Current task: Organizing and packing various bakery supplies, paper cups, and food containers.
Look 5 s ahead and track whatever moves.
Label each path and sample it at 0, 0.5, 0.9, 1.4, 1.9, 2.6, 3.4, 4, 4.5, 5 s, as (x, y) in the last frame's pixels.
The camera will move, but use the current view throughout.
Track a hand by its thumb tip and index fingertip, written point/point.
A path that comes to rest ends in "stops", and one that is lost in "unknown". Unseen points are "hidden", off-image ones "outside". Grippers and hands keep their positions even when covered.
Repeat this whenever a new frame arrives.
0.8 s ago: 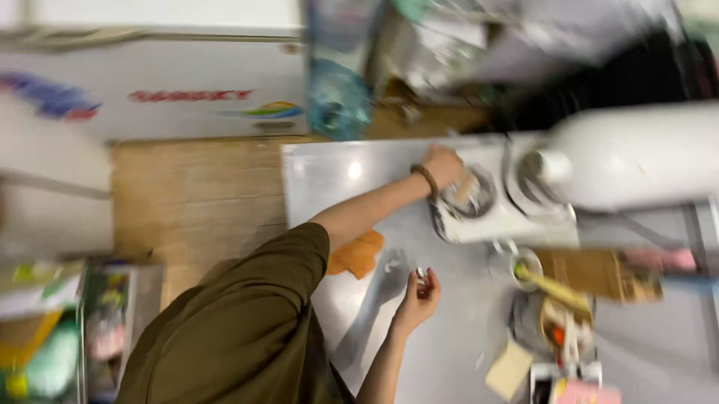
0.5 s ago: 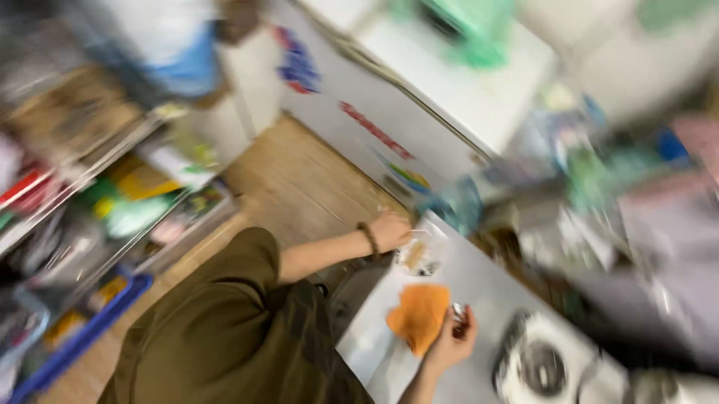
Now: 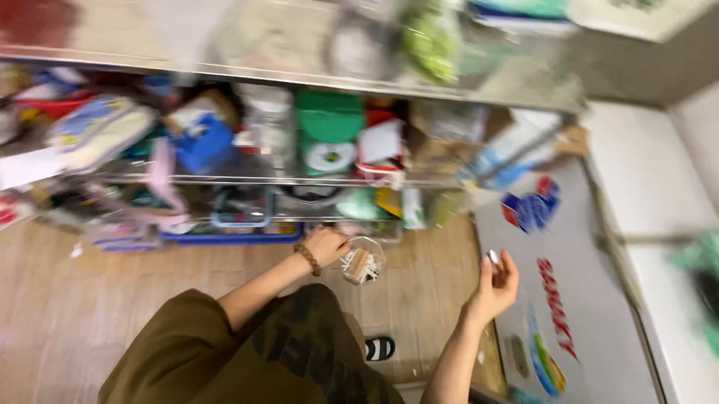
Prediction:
clear plastic container of cotton swabs: (362, 261) (264, 234) (219, 220) (159, 200) (183, 179) (181, 178) (212, 199) (199, 149) hidden hidden
small metal piping tip: (494, 259) (266, 67) outside hidden hidden hidden hidden hidden hidden hidden
left hand: (349, 245)/(342, 247) (240, 223)/(240, 228) (200, 205)/(190, 212) (146, 181)/(139, 189) (170, 165)/(163, 167) (162, 163)/(159, 169) (198, 185)/(197, 187) (187, 141)/(189, 141) (167, 147)/(173, 142) (292, 69)/(299, 65)
right hand: (488, 263)/(506, 256) (266, 83)/(270, 47) outside outside (77, 115)/(83, 76) (196, 50)/(210, 33) (201, 206)/(223, 200) (201, 244)/(210, 236) (218, 259)/(229, 249) (234, 249)/(244, 240)

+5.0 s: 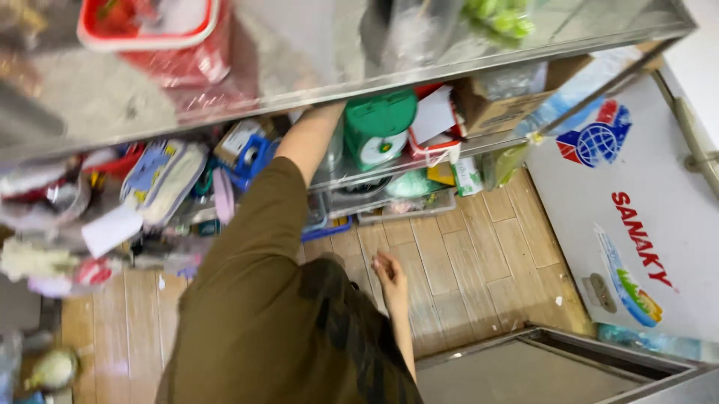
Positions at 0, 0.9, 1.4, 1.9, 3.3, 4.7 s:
clear bag of green fruit: (497, 17) (497, 17) hidden hidden (694, 236) (694, 236)
left hand: (381, 59)/(382, 50) (424, 196)/(430, 174) outside unknown
right hand: (377, 264)/(380, 252) (409, 282)/(412, 277) (430, 312)/(435, 303) (468, 302)/(470, 293) outside outside

